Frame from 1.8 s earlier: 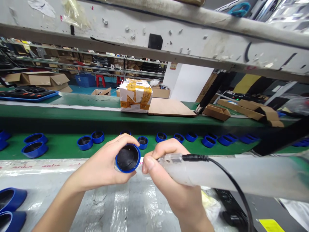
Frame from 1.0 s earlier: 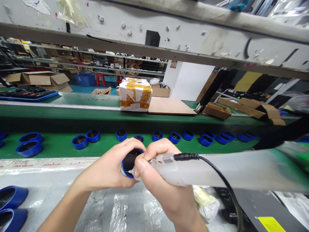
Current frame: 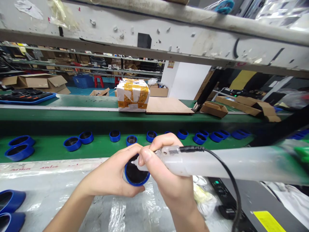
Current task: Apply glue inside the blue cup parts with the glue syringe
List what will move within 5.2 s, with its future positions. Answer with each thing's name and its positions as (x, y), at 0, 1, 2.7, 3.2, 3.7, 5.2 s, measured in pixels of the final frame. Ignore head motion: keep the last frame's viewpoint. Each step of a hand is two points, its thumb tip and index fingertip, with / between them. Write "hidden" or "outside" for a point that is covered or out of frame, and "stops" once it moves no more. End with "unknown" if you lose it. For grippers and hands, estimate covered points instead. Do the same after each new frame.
translucent glue syringe: (220, 162) (213, 168) (287, 171) (263, 163) (224, 165) (239, 175)
blue cup with black interior: (124, 155) (113, 137) (36, 149) stops
blue cup with black interior: (115, 136) (115, 136) (115, 136) (110, 135) (129, 154) (133, 167)
blue cup with black interior: (86, 137) (86, 137) (45, 183) (33, 186) stops
right hand: (140, 152)/(149, 153) (159, 139)/(169, 133) (201, 133)/(207, 140) (195, 131)/(191, 137) (162, 144)/(171, 144) (149, 148)/(160, 149)

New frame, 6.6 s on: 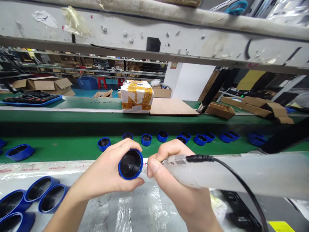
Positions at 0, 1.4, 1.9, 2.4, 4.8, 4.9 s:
translucent glue syringe: (232, 173) (234, 173) (233, 172) (235, 170) (231, 159) (239, 159)
blue cup with black interior: (131, 164) hidden hidden (150, 177) hidden (75, 149)
right hand: (146, 160)/(153, 168) (144, 164)/(153, 167) (148, 158)/(159, 162) (152, 153)/(161, 157) (176, 135)/(189, 135) (178, 137)/(191, 137)

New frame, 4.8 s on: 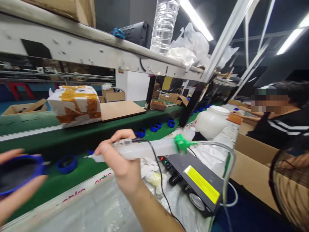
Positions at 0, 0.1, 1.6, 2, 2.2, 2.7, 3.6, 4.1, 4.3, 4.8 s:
translucent glue syringe: (142, 149) (145, 147) (139, 148) (142, 148) (142, 149) (144, 152) (145, 157) (142, 156) (143, 155) (144, 158)
blue cup with black interior: hidden hidden (49, 207) (52, 207) (51, 206) (44, 205) (39, 204) (28, 209) (29, 208) (20, 213)
right hand: (98, 145)/(112, 140) (101, 146)/(114, 142) (92, 152)/(102, 153) (92, 153)/(104, 153) (93, 153)/(104, 152) (89, 157)/(99, 158) (83, 164)/(93, 164) (78, 171)/(87, 171) (78, 171)/(88, 171) (70, 182)/(81, 182)

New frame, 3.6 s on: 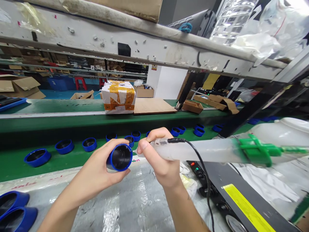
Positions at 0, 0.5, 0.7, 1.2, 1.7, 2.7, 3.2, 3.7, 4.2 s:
translucent glue syringe: (200, 151) (196, 149) (196, 148) (197, 151) (197, 154) (203, 155) (206, 153) (212, 153) (218, 147)
blue cup with black interior: (121, 157) (118, 157) (118, 157) (116, 157) (119, 159) (128, 169) (129, 171) (129, 169) (112, 162)
left hand: (128, 164)/(129, 144) (125, 164)/(128, 145) (125, 164)/(127, 144) (124, 163)/(127, 145) (129, 167)/(131, 147) (134, 181)/(141, 155) (134, 188)/(141, 158) (135, 189)/(137, 153) (106, 172)/(125, 147)
right hand: (139, 141)/(147, 143) (135, 145)/(141, 147) (135, 145)/(142, 148) (130, 151)/(137, 154) (124, 160)/(133, 162) (127, 156)/(137, 158) (133, 149)/(141, 151) (142, 143)/(150, 144) (175, 125)/(180, 125)

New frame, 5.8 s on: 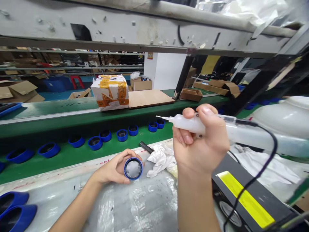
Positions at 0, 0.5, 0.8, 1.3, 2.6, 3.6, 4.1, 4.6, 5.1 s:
translucent glue syringe: (234, 131) (184, 127) (184, 125) (200, 128) (174, 137) (161, 143) (159, 142) (158, 144) (158, 149)
blue cup with black interior: (133, 168) (41, 159) (17, 167) outside stops
blue cup with black interior: (49, 150) (49, 150) (49, 150) (62, 130) (100, 159) (84, 159) (80, 161) (75, 163) (84, 166)
left hand: (130, 188)/(136, 160) (55, 149)/(44, 151) (51, 149)/(38, 151) (72, 131)/(65, 126) (109, 170)/(117, 146) (99, 169)/(108, 145) (99, 169)/(108, 147) (97, 172)/(109, 148) (105, 175)/(119, 152)
right hand: (196, 108)/(202, 115) (179, 122)/(187, 117) (178, 118)/(186, 118) (173, 113)/(181, 116) (122, 133)/(128, 133) (109, 145)/(115, 147) (104, 150)/(111, 152) (97, 159)/(103, 159) (93, 162)/(99, 163)

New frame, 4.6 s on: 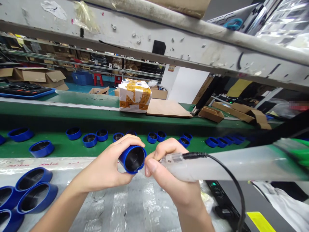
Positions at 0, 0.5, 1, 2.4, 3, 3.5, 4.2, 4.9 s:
translucent glue syringe: (227, 164) (228, 169) (229, 166) (246, 168) (238, 159) (248, 156) hidden hidden
blue cup with black interior: (133, 159) (138, 165) (142, 172) (144, 173) (51, 131) (47, 142) (36, 169) (36, 169)
blue cup with black interior: (89, 140) (89, 140) (89, 140) (89, 140) (89, 140) (66, 139) outside outside
left hand: (129, 171)/(144, 151) (135, 177)/(152, 158) (138, 184)/(156, 167) (139, 187)/(153, 166) (70, 135)/(62, 126) (78, 134)/(75, 129) outside outside
right hand: (144, 160)/(152, 162) (141, 162)/(149, 165) (146, 161)/(158, 163) (160, 148)/(170, 151) (205, 137)/(218, 142) (189, 144)/(192, 147) outside outside

